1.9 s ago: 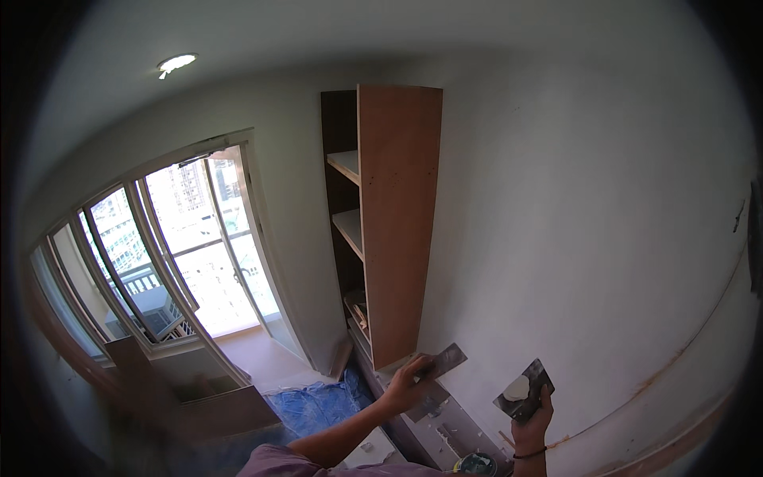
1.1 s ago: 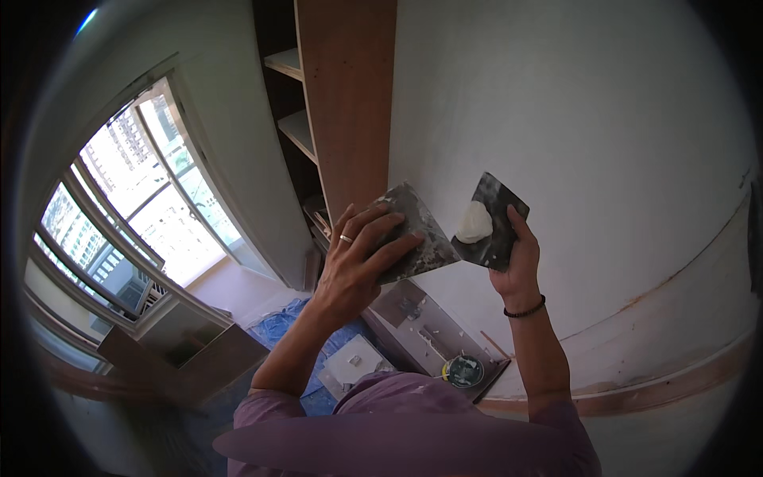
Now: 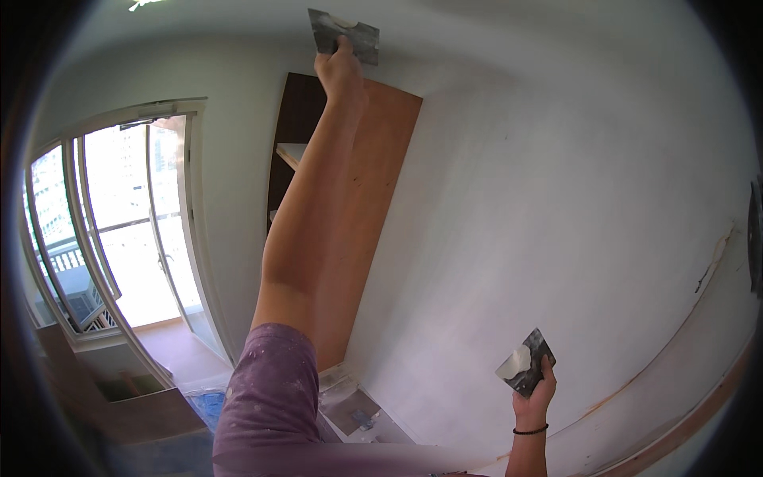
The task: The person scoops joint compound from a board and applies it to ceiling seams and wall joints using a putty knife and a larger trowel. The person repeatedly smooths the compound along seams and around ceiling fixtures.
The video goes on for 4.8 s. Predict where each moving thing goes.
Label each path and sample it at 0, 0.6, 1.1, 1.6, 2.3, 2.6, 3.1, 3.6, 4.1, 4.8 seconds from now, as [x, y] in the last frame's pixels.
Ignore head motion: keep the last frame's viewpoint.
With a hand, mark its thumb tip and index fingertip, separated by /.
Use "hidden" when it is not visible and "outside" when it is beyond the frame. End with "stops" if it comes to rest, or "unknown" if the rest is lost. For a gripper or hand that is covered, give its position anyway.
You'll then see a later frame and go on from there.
flat metal putty scraper: [346, 37] [381, 25] [384, 22] [387, 19] [470, 411] [417, 383] [409, 410] [452, 408] [428, 412] [213, 137]
flat metal scraper with lump of compound: [526, 364] [541, 395] [536, 398] [530, 398] [475, 384] [473, 396] [477, 379] [464, 410] [478, 412] [492, 386]
left hand: [341, 40]/[341, 34] [379, 31]/[374, 21] [387, 11]/[388, 9] [355, 6]/[362, 6] [453, 427]/[488, 415] [400, 396]/[434, 385] [401, 396]/[403, 396] [447, 419]/[453, 403] [419, 432]/[444, 417] [214, 147]/[225, 148]
right hand: [547, 356]/[539, 345] [562, 390]/[555, 380] [557, 392]/[550, 383] [552, 393]/[544, 383] [487, 392]/[475, 383] [491, 387]/[478, 377] [508, 374]/[494, 356] [490, 396]/[464, 386] [502, 401]/[485, 396] [517, 377]/[504, 370]

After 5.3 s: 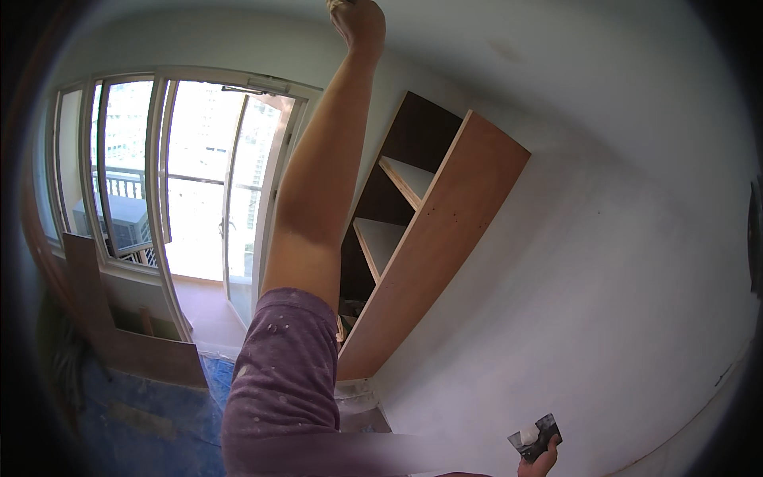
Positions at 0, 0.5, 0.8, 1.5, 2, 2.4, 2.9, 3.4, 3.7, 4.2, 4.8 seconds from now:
flat metal putty scraper: [341, 2] outside outside outside [410, 13] outside outside outside outside outside outside
left hand: outside outside outside outside [408, 20]/[389, 4] outside outside outside outside outside outside
right hand: [559, 435]/[547, 424] [558, 441]/[547, 430] [553, 443]/[543, 432] [555, 441]/[545, 429] [558, 441]/[547, 430] [549, 439]/[540, 429] [547, 441]/[540, 431] [545, 443]/[540, 434] [530, 453]/[539, 444] [545, 446]/[537, 436] [542, 439]/[534, 430]

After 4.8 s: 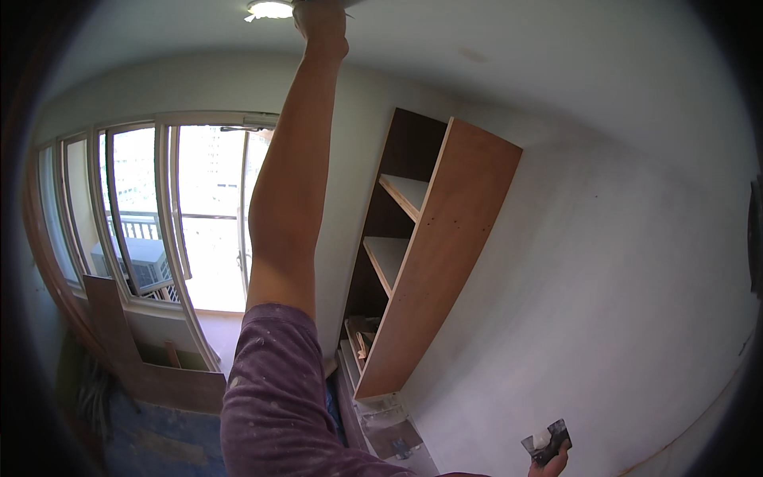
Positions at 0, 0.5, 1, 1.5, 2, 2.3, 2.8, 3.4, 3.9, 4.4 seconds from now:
flat metal putty scraper: [322, 6] [487, 342] outside outside outside outside outside hidden hidden hidden
flat metal scraper with lump of compound: [546, 442] [518, 440] outside outside outside hidden hidden hidden hidden hidden
left hand: [325, 3]/[321, 1] [469, 361]/[478, 348] outside outside outside outside outside unknown
right hand: [567, 440]/[559, 431] [535, 441]/[529, 430] outside outside outside unknown

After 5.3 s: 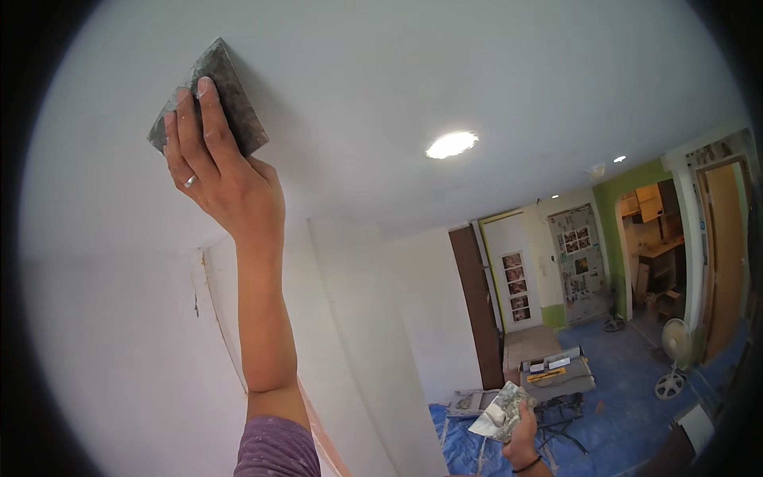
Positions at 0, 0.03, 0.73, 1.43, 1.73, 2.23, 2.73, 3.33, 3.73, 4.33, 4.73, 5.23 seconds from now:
flat metal putty scraper: [212, 107] [211, 106] [331, 184] [265, 114] [316, 155] [453, 375] [446, 427] [428, 435] [418, 445] [442, 429] [452, 453] [460, 446]
flat metal scraper with lump of compound: [503, 413] [504, 412] [518, 420] [507, 422] [513, 423] [502, 426] [512, 426] [450, 462] [502, 429] [490, 444] [486, 450] [526, 441]
left hand: [217, 152]/[208, 84] [217, 151]/[207, 83] [333, 206]/[344, 171] [267, 146]/[273, 89] [316, 177]/[332, 137] [451, 395]/[456, 368] [438, 443]/[454, 425] [411, 426]/[426, 429] [406, 434]/[415, 430] [425, 430]/[431, 422] [444, 476]/[456, 461] [461, 452]/[463, 439]
right hand: [524, 400]/[515, 393] [525, 400]/[517, 393] [538, 408]/[529, 401] [530, 410]/[521, 404] [535, 411]/[526, 404] [521, 415]/[508, 411] [527, 417]/[514, 412] [464, 445]/[453, 441] [525, 417]/[511, 413] [512, 427]/[487, 430] [508, 435]/[486, 435] [540, 437]/[537, 432]

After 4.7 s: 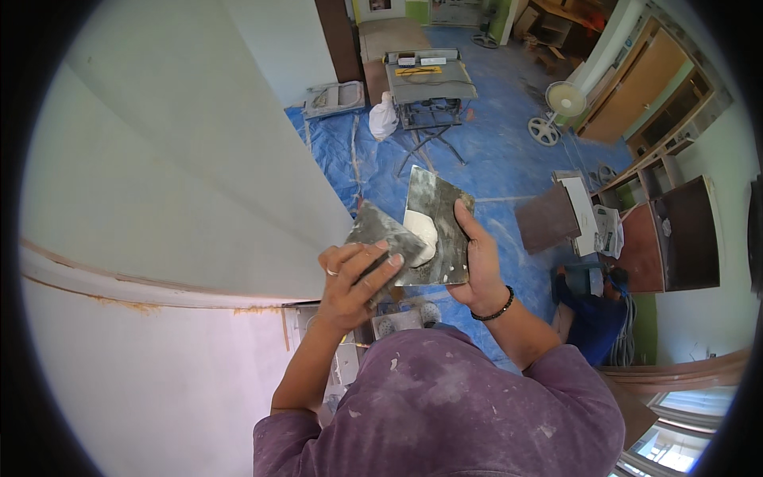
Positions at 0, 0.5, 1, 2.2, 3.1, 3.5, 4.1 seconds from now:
flat metal putty scraper: [384, 242] [375, 207] [442, 238] hidden hidden hidden hidden
flat metal scraper with lump of compound: [434, 228] [473, 200] [522, 225] [620, 390] [596, 427] [600, 424] [559, 458]
left hand: [384, 280]/[401, 263] [383, 219]/[376, 194] [440, 265]/[463, 250] unknown
right hand: [463, 201]/[426, 200] [497, 199]/[487, 187] [546, 229]/[545, 216] [629, 412]/[636, 392] [599, 444]/[607, 433] [604, 439]/[610, 431] [553, 475]/[563, 467]

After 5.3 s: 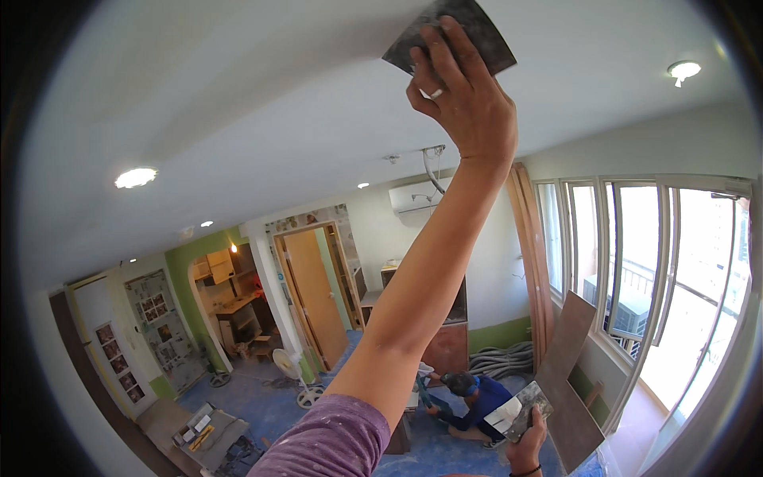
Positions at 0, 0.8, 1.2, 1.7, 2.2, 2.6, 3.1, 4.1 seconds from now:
flat metal putty scraper: [451, 42] [157, 167] [253, 102] [467, 81] [154, 167] [349, 50] [456, 340] [166, 184]
flat metal scraper with lump of compound: [519, 411] [509, 407] [524, 411] [527, 415] [515, 406] [526, 413] [498, 422] [408, 404]
left hand: [470, 75]/[443, 25] [166, 163]/[163, 164] [281, 99]/[240, 109] [468, 116]/[440, 75] [166, 161]/[172, 158] [400, 69]/[330, 58] [457, 352]/[463, 319] [167, 188]/[167, 182]
right hand: [538, 406]/[531, 400] [527, 398]/[519, 394] [542, 405]/[536, 401] [547, 409]/[539, 403] [534, 399]/[527, 395] [545, 407]/[540, 400] [517, 412]/[504, 407] [420, 393]/[405, 390]

